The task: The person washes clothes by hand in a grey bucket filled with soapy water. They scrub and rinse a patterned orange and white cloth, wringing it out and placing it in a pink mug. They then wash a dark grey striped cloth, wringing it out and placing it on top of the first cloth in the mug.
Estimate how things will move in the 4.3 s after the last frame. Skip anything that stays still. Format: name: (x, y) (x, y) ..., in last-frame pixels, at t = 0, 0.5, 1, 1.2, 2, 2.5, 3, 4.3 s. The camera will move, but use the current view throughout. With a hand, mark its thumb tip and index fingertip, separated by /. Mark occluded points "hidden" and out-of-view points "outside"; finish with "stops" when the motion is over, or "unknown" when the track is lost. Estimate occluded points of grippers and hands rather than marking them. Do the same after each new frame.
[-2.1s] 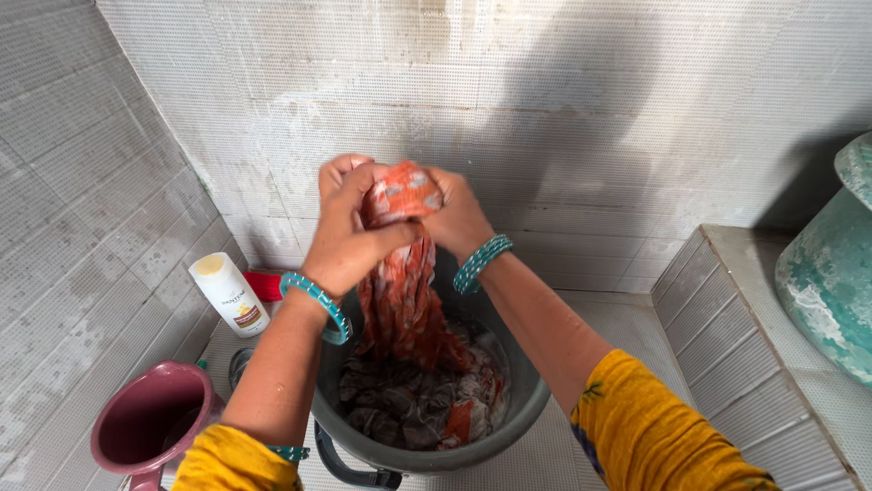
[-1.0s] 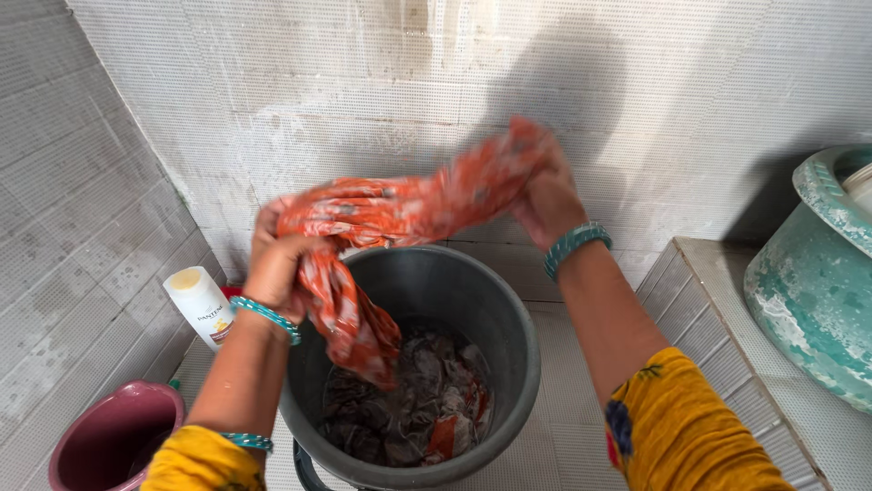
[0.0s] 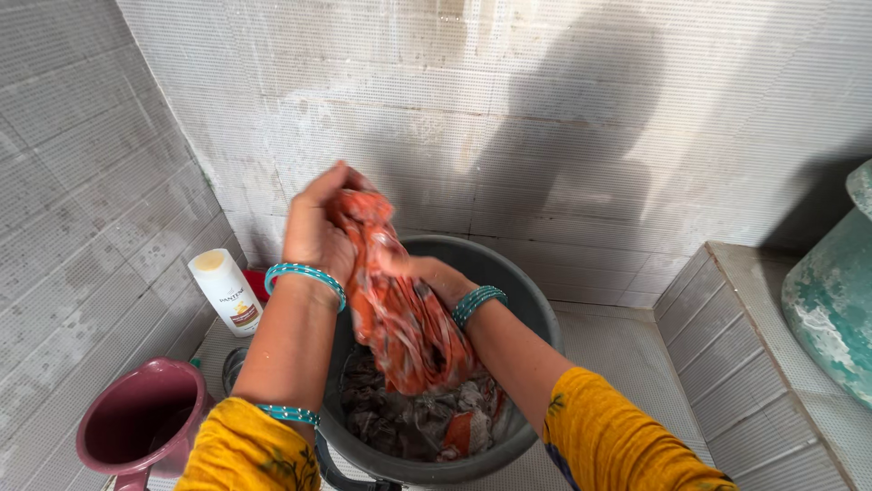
orange cloth with white spots: (395, 297) (386, 267) (376, 288) (378, 303) (305, 280) (161, 350) (93, 361) (118, 306)
left hand: (341, 166)/(356, 184) (293, 176)/(291, 164) (322, 204)/(342, 185) (361, 223)/(350, 212) (169, 174)/(219, 167) (75, 263)/(77, 253) (4, 260)/outside outside/(36, 319)
right hand: (387, 251)/(365, 270) (386, 236)/(352, 246) (349, 287)/(342, 298) (344, 315)/(333, 289) (301, 255)/(255, 257) (104, 333)/(107, 350) (132, 302)/(94, 339) (114, 308)/(179, 234)

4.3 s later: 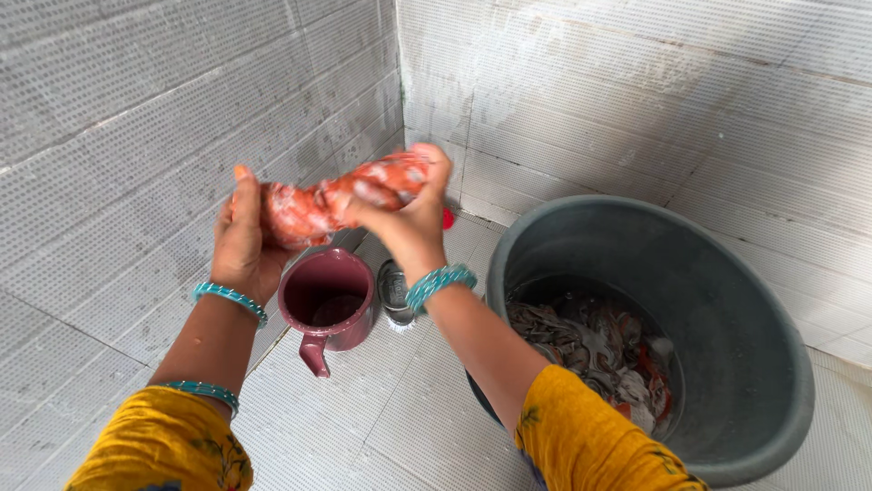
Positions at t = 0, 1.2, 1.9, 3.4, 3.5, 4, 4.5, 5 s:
orange cloth with white spots: (347, 198) (342, 285) hidden (487, 162) (488, 162) (487, 178) (492, 170) (503, 158)
pink plastic mug: (330, 300) (330, 300) (330, 300) (320, 310) (321, 312) (338, 315) (352, 287) (341, 257)
left hand: (238, 166)/(281, 190) (385, 254)/(373, 243) (413, 256)/(412, 252) (349, 342)/(339, 329) (347, 348)/(340, 333) (320, 304)/(316, 296) (274, 264)/(273, 260) (261, 263)/(264, 260)
right hand: (349, 199)/(414, 142) (293, 355)/(290, 353) (309, 353)/(295, 339) (499, 143)/(547, 102) (499, 143)/(546, 102) (500, 157)/(544, 118) (507, 149)/(552, 109) (522, 139)/(569, 100)

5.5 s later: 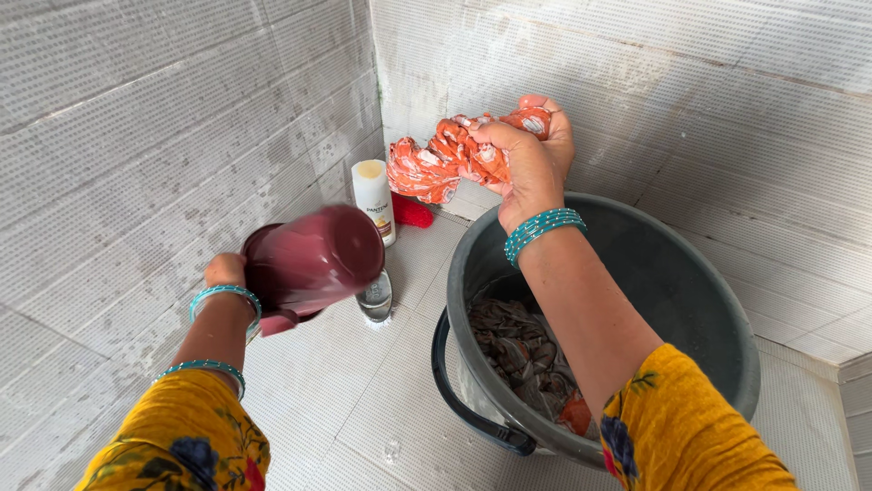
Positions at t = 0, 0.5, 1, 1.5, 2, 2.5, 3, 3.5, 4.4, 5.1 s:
orange cloth with white spots: (461, 153) (412, 179) (358, 213) (291, 267) (269, 292) (268, 310) (263, 319) (275, 309) (266, 320) (266, 320)
pink plastic mug: (311, 263) (279, 343) (275, 344) (282, 361) stops
orange and white patterned cloth: (567, 398) (567, 398) (567, 398) (567, 398) (567, 398) (567, 398) (567, 398) (567, 398) (567, 398) (566, 418)
left hand: (239, 252)/(244, 249) (293, 340)/(287, 331) (300, 381)/(281, 334) (282, 340)/(259, 284) (256, 346)/(210, 304) (254, 359)/(216, 325) (250, 384)/(202, 317) (284, 355)/(234, 291) (484, 272)/(492, 261) (503, 316)/(494, 305)
right hand: (480, 129)/(523, 96) (425, 157)/(462, 116) (369, 188)/(393, 145) (307, 245)/(314, 202) (282, 263)/(323, 229) (295, 283)/(328, 249) (290, 286)/(337, 250) (295, 293)/(313, 246) (512, 258)/(505, 257) (563, 395)/(542, 382)

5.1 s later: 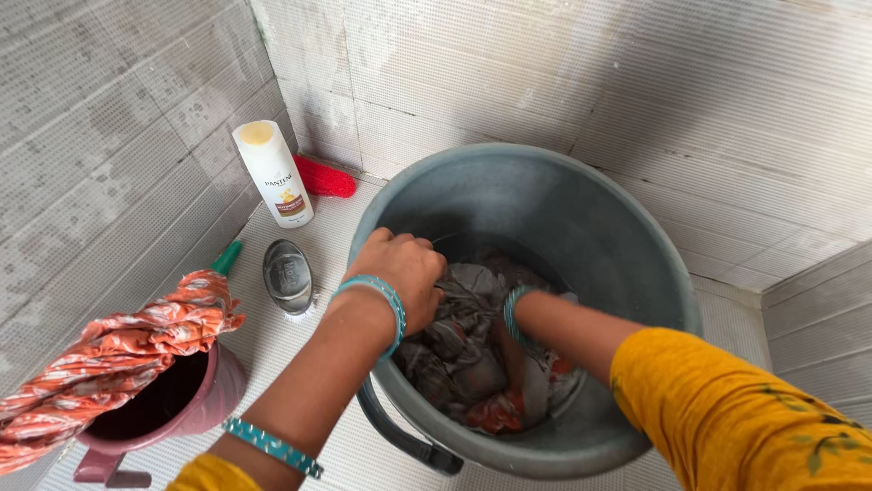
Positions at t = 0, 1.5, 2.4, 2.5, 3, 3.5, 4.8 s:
orange and white patterned cloth: (515, 382) (513, 358) (515, 318) (514, 319) (516, 319) (515, 324) (639, 193)
left hand: (435, 296)/(424, 283) (444, 289)/(429, 278) (451, 287)/(432, 282) (450, 288)/(431, 285) (450, 293)/(430, 286) (461, 299)/(433, 266) (520, 196)/(501, 164)
right hand: (511, 358)/(488, 344) (503, 362)/(469, 325) (473, 372)/(481, 370) (469, 371)/(472, 366) (484, 364)/(468, 356) (505, 253)/(474, 253) (684, 75)/(666, 72)

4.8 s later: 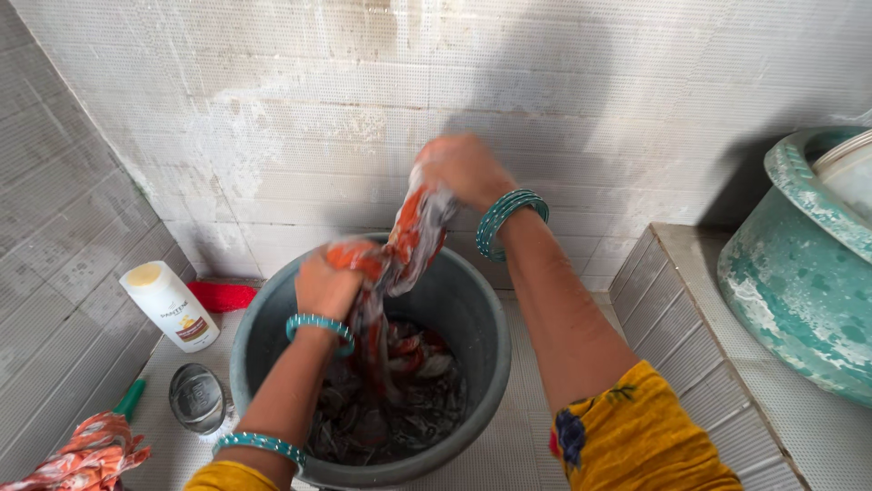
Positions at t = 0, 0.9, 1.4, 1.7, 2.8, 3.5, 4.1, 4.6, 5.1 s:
orange and white patterned cloth: (395, 259) (377, 387) (392, 371) (371, 373) (383, 258) (368, 263) (374, 265) (337, 308) (355, 273)
left hand: (363, 272)/(347, 252) (346, 375)/(341, 338) (342, 360)/(336, 338) (336, 325)/(340, 299) (383, 363)/(333, 279) (330, 275)/(302, 236) (329, 219)/(313, 157) (270, 202)/(250, 220) (280, 189)/(287, 192)
right hand: (424, 174)/(418, 172) (359, 391)/(338, 335) (368, 415)/(347, 393) (361, 404)/(346, 379) (397, 202)/(391, 186) (442, 236)/(422, 201) (407, 190)/(373, 212) (342, 260)/(309, 293) (363, 246)/(337, 251)

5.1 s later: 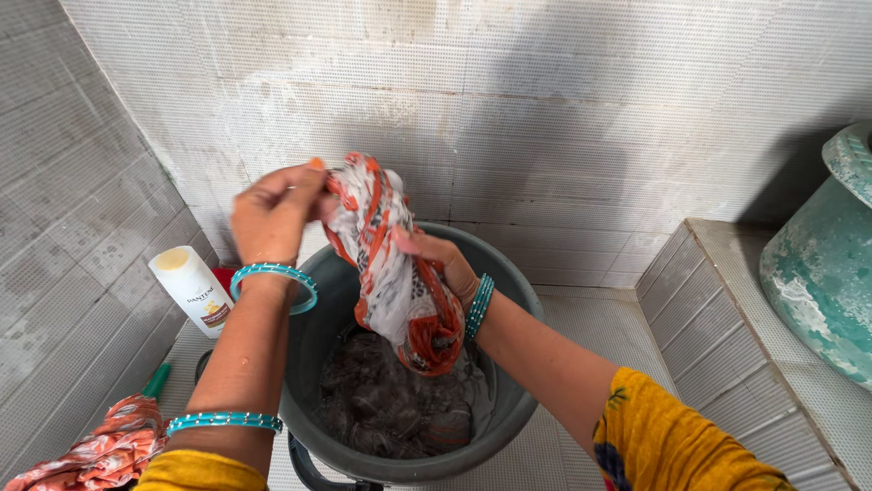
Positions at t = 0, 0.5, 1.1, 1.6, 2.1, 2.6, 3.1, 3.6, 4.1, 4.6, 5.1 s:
orange and white patterned cloth: (388, 262) (382, 292) (361, 303) (388, 263) (380, 293) (363, 263) (382, 226) (365, 228) (365, 222) (349, 264) (352, 295)
left hand: (316, 171)/(320, 175) (303, 197)/(342, 199) (337, 217)/(297, 221) (284, 178)/(339, 177) (366, 234)/(371, 226) (348, 181)/(320, 173) (430, 169)/(388, 161) (297, 193)/(309, 186) (297, 214)/(328, 220) (319, 225)/(335, 229) (369, 262)/(368, 262)
right hand: (400, 234)/(371, 239) (370, 269)/(344, 295) (342, 316)/(340, 265) (405, 243)/(369, 251) (360, 301)/(351, 304) (402, 217)/(355, 254) (397, 244)/(330, 317) (412, 191)/(420, 178) (346, 248)/(428, 153) (349, 294)/(353, 229) (322, 369)/(309, 369)

